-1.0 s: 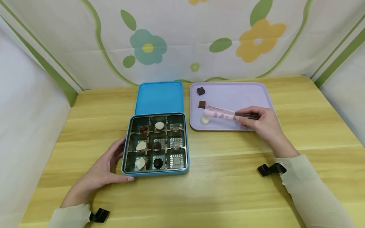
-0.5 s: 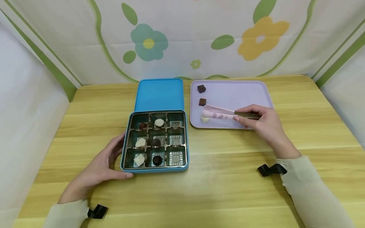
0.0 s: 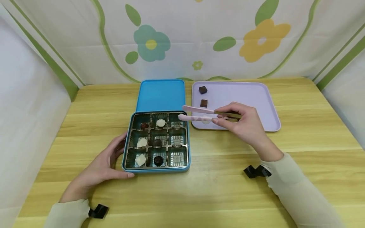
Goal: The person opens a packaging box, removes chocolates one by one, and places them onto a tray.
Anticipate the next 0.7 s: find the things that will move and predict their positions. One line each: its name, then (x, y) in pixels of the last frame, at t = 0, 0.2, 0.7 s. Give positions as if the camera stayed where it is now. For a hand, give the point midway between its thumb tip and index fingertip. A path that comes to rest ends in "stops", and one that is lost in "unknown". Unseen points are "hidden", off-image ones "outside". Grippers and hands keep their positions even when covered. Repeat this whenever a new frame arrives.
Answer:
pink-tipped metal tongs: (209, 115) (198, 113) (178, 117)
right hand: (215, 117) (205, 116) (183, 117)

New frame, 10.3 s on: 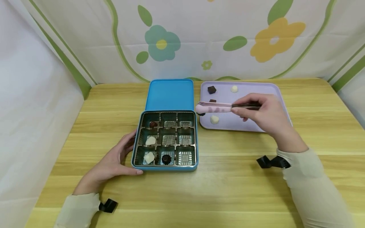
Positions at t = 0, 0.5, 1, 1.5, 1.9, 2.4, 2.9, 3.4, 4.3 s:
pink-tipped metal tongs: (227, 107) (259, 106) (262, 103) (264, 103) (262, 103) (264, 96) (249, 101) (236, 107) (194, 145)
dark domed chocolate: (201, 113) (236, 105) (238, 103) stops
right hand: (234, 107) (266, 106) (270, 103) (271, 104) (270, 104) (272, 98) (258, 103) (244, 109) (201, 145)

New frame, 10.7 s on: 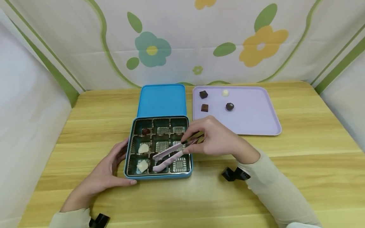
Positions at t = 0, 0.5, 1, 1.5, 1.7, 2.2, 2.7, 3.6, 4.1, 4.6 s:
pink-tipped metal tongs: (179, 150) (183, 146) (183, 143) (199, 140) (209, 140) (247, 130) (263, 127) (257, 125) (204, 126) hidden
dark fluted chocolate: (159, 163) (160, 159) (160, 157) (175, 149) (184, 147) (222, 130) (237, 122) (231, 124) stops
right hand: (183, 149) (189, 144) (192, 141) (208, 139) (217, 139) (256, 132) (271, 128) (264, 126) (209, 130) unknown

